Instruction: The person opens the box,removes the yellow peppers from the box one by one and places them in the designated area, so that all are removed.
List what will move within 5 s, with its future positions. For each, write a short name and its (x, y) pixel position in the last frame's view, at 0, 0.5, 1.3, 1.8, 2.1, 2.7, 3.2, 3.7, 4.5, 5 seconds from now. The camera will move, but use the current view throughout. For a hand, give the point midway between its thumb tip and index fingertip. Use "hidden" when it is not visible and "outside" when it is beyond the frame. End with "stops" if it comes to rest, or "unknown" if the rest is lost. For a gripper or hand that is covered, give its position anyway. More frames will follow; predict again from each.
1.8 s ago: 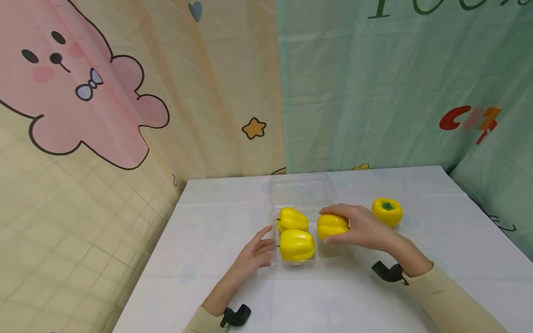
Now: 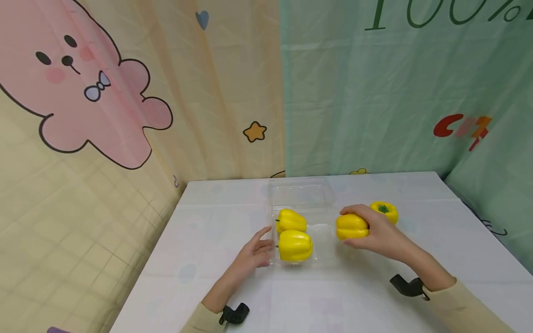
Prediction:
yellow bell pepper: (351, 228) (363, 231) (373, 236) (379, 231) (383, 231) (392, 239) (394, 240) (392, 241) (392, 235) (392, 236)
right hand: (342, 228) (351, 231) (367, 238) (374, 232) (378, 232) (388, 240) (390, 241) (390, 241) (393, 237) (392, 236)

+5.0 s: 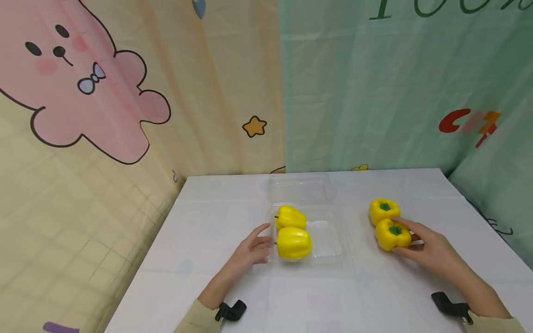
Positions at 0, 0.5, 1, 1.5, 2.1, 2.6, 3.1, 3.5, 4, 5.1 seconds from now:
right hand: (393, 235) (393, 236) (395, 235) (398, 235) (404, 229) (398, 219) (379, 215) (363, 213) (344, 214) (305, 230)

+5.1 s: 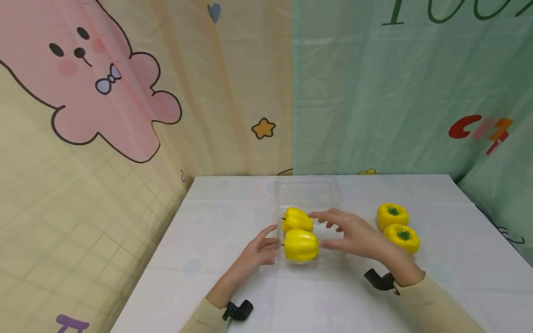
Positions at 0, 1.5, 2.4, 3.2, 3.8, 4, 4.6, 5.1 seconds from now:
yellow bell pepper: (301, 245) (301, 246) (302, 245) (304, 241) (304, 238) (305, 236) (308, 233) (308, 233)
right hand: (314, 232) (292, 245) (294, 243) (297, 235) (299, 231) (301, 229) (301, 223) (303, 223)

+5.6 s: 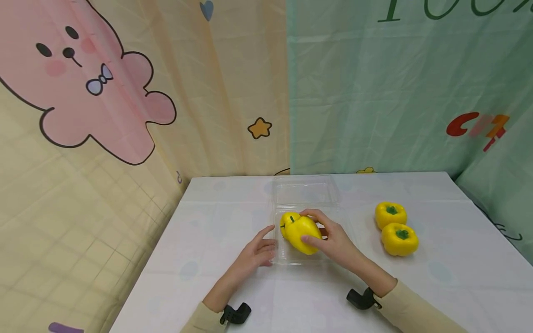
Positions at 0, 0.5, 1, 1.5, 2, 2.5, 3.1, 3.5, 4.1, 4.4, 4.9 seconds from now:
yellow bell pepper: (305, 235) (304, 233) (308, 230) (313, 224) (317, 220) (321, 216) (325, 216) (334, 215) (347, 212) (355, 210) (368, 205)
right hand: (299, 226) (302, 225) (307, 224) (311, 218) (316, 216) (321, 214) (326, 214) (333, 211) (341, 206) (348, 206) (363, 201)

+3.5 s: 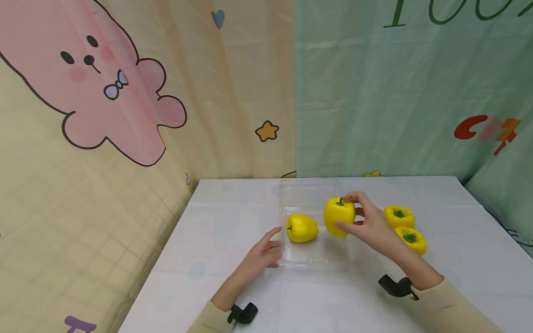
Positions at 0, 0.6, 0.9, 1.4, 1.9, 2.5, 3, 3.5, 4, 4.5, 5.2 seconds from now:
yellow bell pepper: (340, 216) (353, 213) (360, 212) (374, 207) (380, 207) (378, 202) (377, 204) (374, 207) (374, 214) (373, 219) (372, 219)
right hand: (339, 212) (347, 207) (354, 208) (369, 203) (374, 203) (377, 199) (378, 203) (375, 206) (373, 213) (372, 217) (372, 219)

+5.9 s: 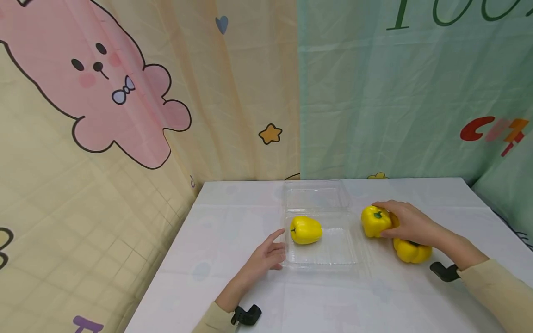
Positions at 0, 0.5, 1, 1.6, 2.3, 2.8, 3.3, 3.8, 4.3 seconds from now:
right hand: (376, 221) (377, 219) (376, 214) (368, 210) (350, 206) (334, 209) (319, 213) (306, 222) (299, 229)

